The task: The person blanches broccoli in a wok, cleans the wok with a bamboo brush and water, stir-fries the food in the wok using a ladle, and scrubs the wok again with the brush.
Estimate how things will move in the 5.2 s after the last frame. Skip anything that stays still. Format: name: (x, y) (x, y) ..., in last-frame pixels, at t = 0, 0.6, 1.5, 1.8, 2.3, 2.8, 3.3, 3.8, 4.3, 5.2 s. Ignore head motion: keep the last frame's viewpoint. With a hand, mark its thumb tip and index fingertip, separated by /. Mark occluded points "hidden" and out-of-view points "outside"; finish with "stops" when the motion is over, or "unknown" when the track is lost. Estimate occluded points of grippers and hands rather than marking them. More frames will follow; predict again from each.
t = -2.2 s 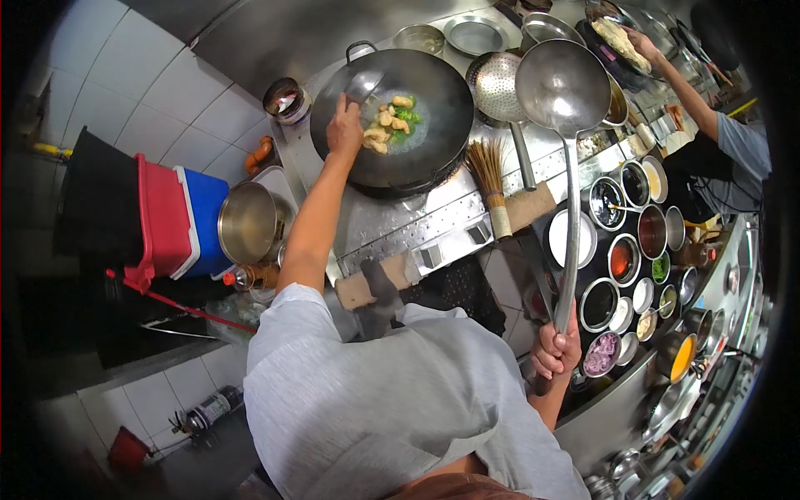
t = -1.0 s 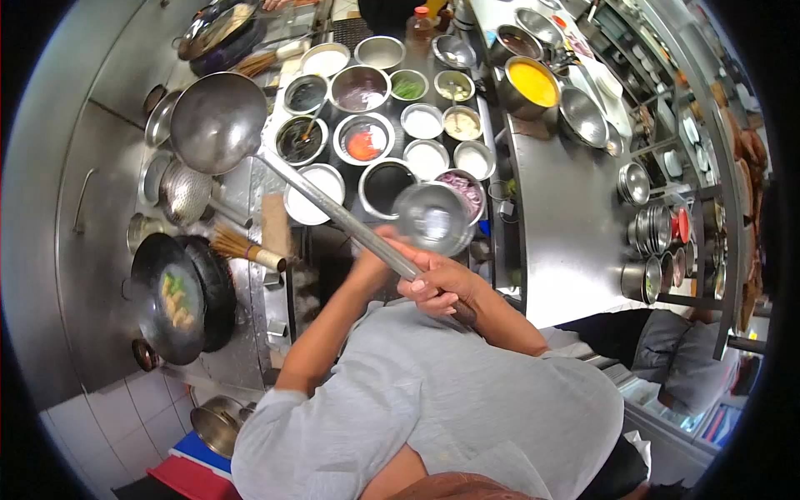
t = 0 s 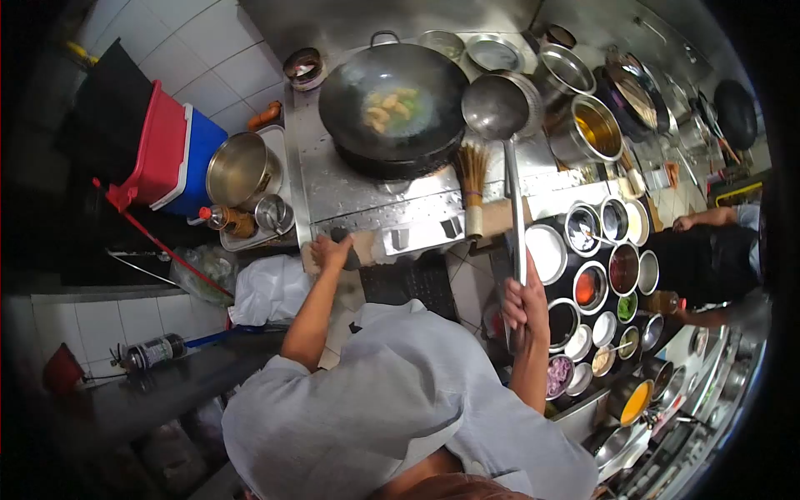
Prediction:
black wok: (394, 104) (392, 103) (408, 128) (407, 117) (407, 121) (407, 127) (401, 117) (411, 117) (407, 123) (400, 103)
long steel ladle: (511, 162) (421, 104) (429, 114) (433, 132) (430, 124) (435, 113) (436, 134) (441, 129) (428, 118) (438, 127)
dark cloth: (345, 247) (372, 188) (425, 225) (412, 191) (407, 200) (418, 217) (416, 184) (411, 193) (416, 208) (408, 173)
broccoli and meat pieces: (390, 109) (390, 109) (394, 78) (400, 105) (395, 93) (393, 80) (393, 107) (410, 105) (392, 81) (394, 99)
left hand: (349, 233)/(319, 229) (350, 161)/(370, 167) (418, 200)/(421, 198) (406, 167)/(407, 173) (403, 180)/(405, 183) (414, 186)/(416, 189) (407, 160)/(409, 165) (407, 173)/(409, 175) (413, 185)/(415, 188) (405, 155)/(407, 160)
right hand: (513, 283)/(523, 245) (466, 178)/(461, 139) (504, 180)/(482, 140) (520, 193)/(494, 152) (511, 191)/(488, 150) (506, 181)/(485, 138) (516, 191)/(493, 153) (519, 194)/(499, 150) (505, 187)/(485, 145) (504, 194)/(487, 156)

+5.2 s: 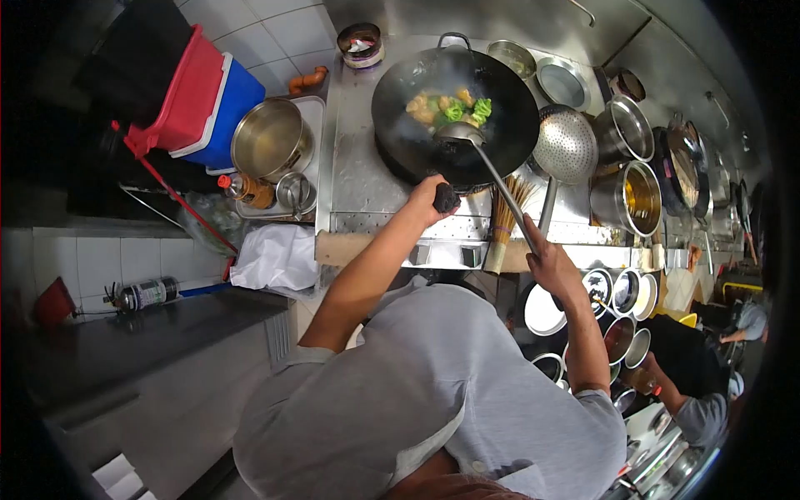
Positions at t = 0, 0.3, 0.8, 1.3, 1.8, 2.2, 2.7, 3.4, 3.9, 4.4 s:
black wok: (455, 116) (455, 133) (459, 134) (453, 125) (454, 128) (454, 140) (447, 121) (489, 197) (570, 382) (552, 484)
long steel ladle: (491, 166) (489, 172) (486, 167) (486, 156) (481, 165) (543, 127) (527, 156) (506, 265) (549, 456) outside
dark cloth: (445, 197) (449, 215) (443, 216) (436, 214) (441, 210) (421, 224) (414, 232) (397, 279) (454, 385) (501, 478)
broccoli and meat pieces: (450, 109) (448, 120) (454, 119) (441, 99) (445, 113) (447, 122) (447, 79) (507, 204) (594, 463) outside
left hand: (447, 179)/(448, 183) (448, 193)/(450, 197) (442, 193)/(442, 198) (436, 194)/(437, 197) (439, 190)/(441, 196) (424, 196)/(424, 201) (421, 220)/(420, 206) (414, 258)/(410, 259) (468, 388)/(476, 380) (513, 477)/(515, 475)
right hand: (535, 258)/(532, 213) (546, 254)/(537, 208) (541, 254)/(534, 207) (533, 251)/(531, 205) (537, 249)/(528, 203) (551, 247)/(565, 200) (523, 236)/(538, 195) (508, 338)/(511, 308) (494, 488)/(520, 464) outside

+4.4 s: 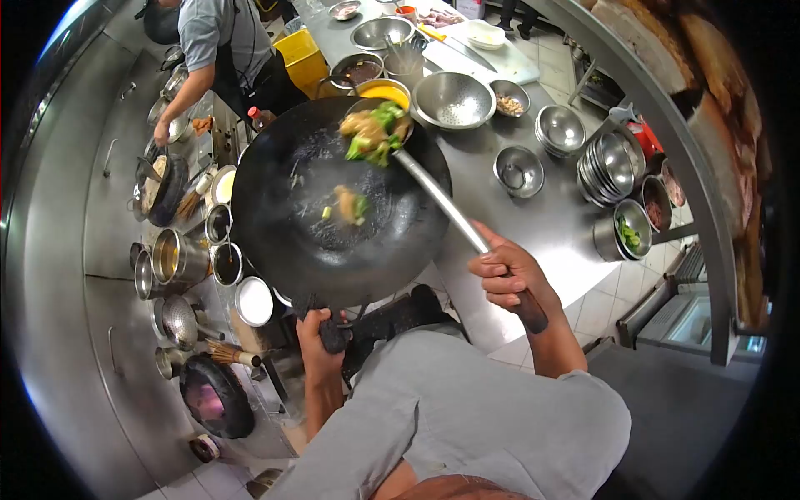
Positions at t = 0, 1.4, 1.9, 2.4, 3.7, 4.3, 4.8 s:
black wok: (340, 203) (379, 77) (366, 68) (381, 70) (218, 403) (205, 427) (192, 407)
long steel ladle: (425, 181) (458, 118) (491, 116) (454, 110) (221, 361) (163, 374) (148, 362)
dark cloth: (328, 327) (349, 151) (339, 137) (346, 142) (259, 461) (245, 446) (229, 416)
broccoli and meat pieces: (374, 131) hidden (476, 93) (476, 93) hidden hidden hidden
left hand: (322, 310)/(326, 302) (353, 141)/(346, 135) (346, 125)/(331, 123) (357, 134)/(342, 124) (246, 454)/(249, 453) (234, 444)/(238, 443) (219, 417)/(223, 415)
right hand: (488, 256)/(465, 220) (523, 192)/(509, 161) (541, 197)/(530, 163) (516, 179)/(503, 147) (286, 398)/(274, 384) (186, 373)/(176, 366) (161, 352)/(159, 350)

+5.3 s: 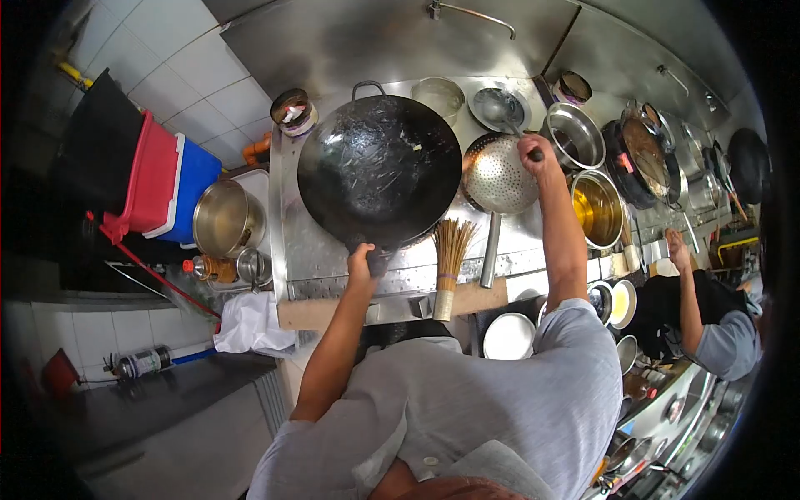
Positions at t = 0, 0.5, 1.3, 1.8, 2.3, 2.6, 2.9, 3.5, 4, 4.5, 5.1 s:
long steel ladle: (512, 125) (512, 146) (511, 141) (511, 125) (510, 151) (440, 205) (459, 199) (485, 234) (488, 242) stops
dark cloth: (375, 261) (383, 261) (317, 314) (313, 341) (313, 322) (320, 313) (322, 311) (317, 317) (300, 334) (283, 375) (273, 361)
bamboo brush: (449, 266) (449, 266) (449, 266) (449, 266) (449, 266) (449, 266) (449, 266) (449, 266) (453, 210) (412, 206) (369, 202)
left hand: (370, 240)/(374, 242) (376, 240)/(377, 241) (319, 300)/(326, 302) (316, 332)/(314, 326) (315, 315)/(317, 310) (328, 304)/(331, 299) (327, 304)/(329, 298) (323, 309)/(323, 300) (302, 325)/(299, 316) (279, 374)/(279, 375) (268, 357)/(273, 353)
right hand: (523, 136)/(526, 139) (550, 206)/(553, 215) (504, 243)/(504, 235) (524, 130)/(530, 135) (537, 208)/(526, 203) (474, 279)/(467, 277) (455, 313)/(461, 309) (447, 304)/(470, 289) (454, 276)/(462, 249) (334, 210)/(334, 199) (369, 212)/(374, 201)

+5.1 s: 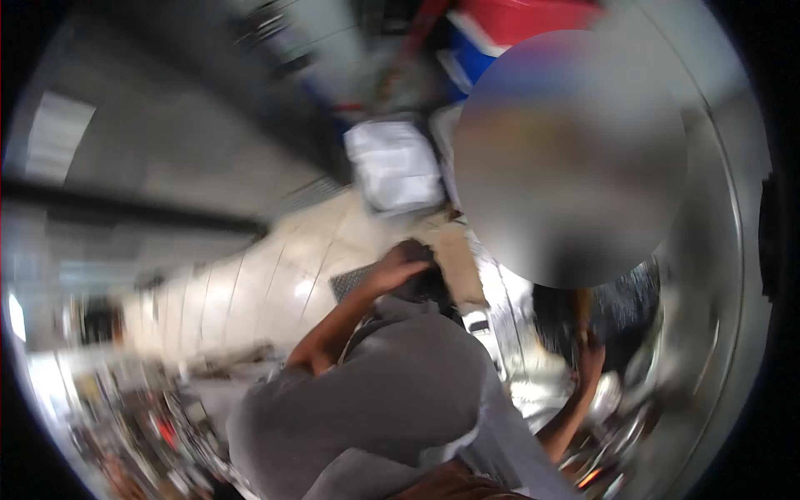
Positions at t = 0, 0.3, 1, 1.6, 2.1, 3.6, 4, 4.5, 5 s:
black wok: (598, 300) (598, 300) (598, 300) (598, 300) (606, 305) (598, 302) (602, 306) (616, 321) (615, 350)
dark cloth: (418, 265) (435, 271) (464, 290) (545, 349) (543, 346) (544, 310) (563, 302) (579, 331) (562, 361)
bamboo brush: (584, 312) (627, 286) (595, 294) (594, 291) (630, 293) (580, 335) (569, 391) (594, 360) (596, 336)
left hand: (426, 263)/(424, 257) (449, 272)/(451, 264) (479, 295)/(479, 282) (567, 327)/(557, 342) (562, 339)/(555, 336) (563, 307)/(561, 306) (568, 317)/(575, 311) (585, 340)/(597, 311) (558, 369)/(580, 348)
right hand: (586, 330)/(589, 324) (622, 303)/(621, 311) (599, 319)/(596, 322) (598, 321)/(598, 320) (625, 318)/(625, 321) (572, 372)/(580, 364) (552, 415)/(557, 410) (579, 388)/(584, 383) (556, 371)/(591, 380)

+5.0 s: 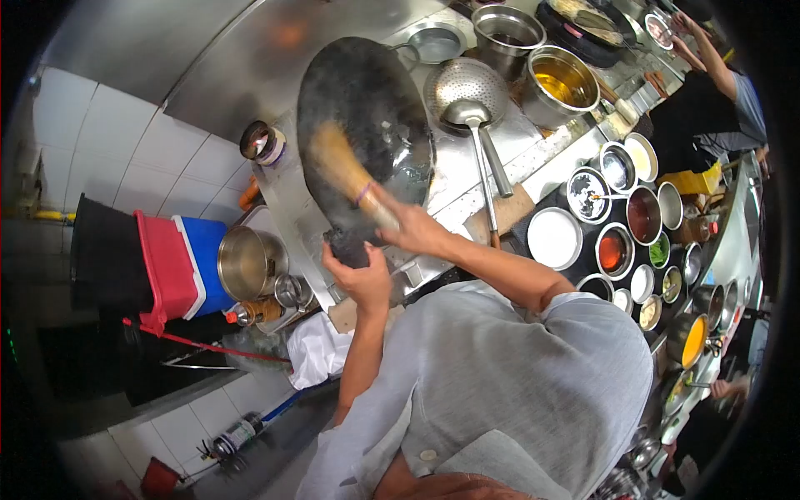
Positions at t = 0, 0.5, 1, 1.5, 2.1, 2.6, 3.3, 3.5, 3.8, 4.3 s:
black wok: (365, 137) (349, 182) (353, 155) (353, 149) (351, 152) (349, 150) (349, 150) (348, 150) (350, 149) (348, 165)
long steel ladle: (480, 155) (480, 155) (479, 154) (485, 144) (449, 58) (439, 61) (454, 119) (474, 135) (471, 152) (471, 156)
dark cloth: (350, 246) (323, 272) (359, 234) (356, 222) (381, 226) (388, 222) (388, 222) (387, 220) (389, 222) (357, 246)
bamboo brush: (351, 179) (464, 161) (459, 199) (459, 199) (459, 199) (459, 199) (459, 199) (459, 199) (459, 199) (468, 190)
left hand: (365, 241)/(327, 236) (335, 258)/(325, 259) (367, 222)/(362, 227) (366, 210)/(365, 216) (365, 208)/(370, 212) (369, 206)/(376, 210) (371, 205)/(375, 208) (371, 206)/(372, 208) (373, 207)/(369, 209) (349, 235)/(346, 230)
right hand: (385, 223)/(382, 173) (471, 209)/(483, 171) (480, 234)/(495, 222) (491, 226)/(501, 229) (451, 60)/(454, 62) (482, 74)/(462, 80) (495, 225)/(497, 205) (497, 223)/(500, 202) (477, 224)/(488, 203) (468, 232)/(480, 204)

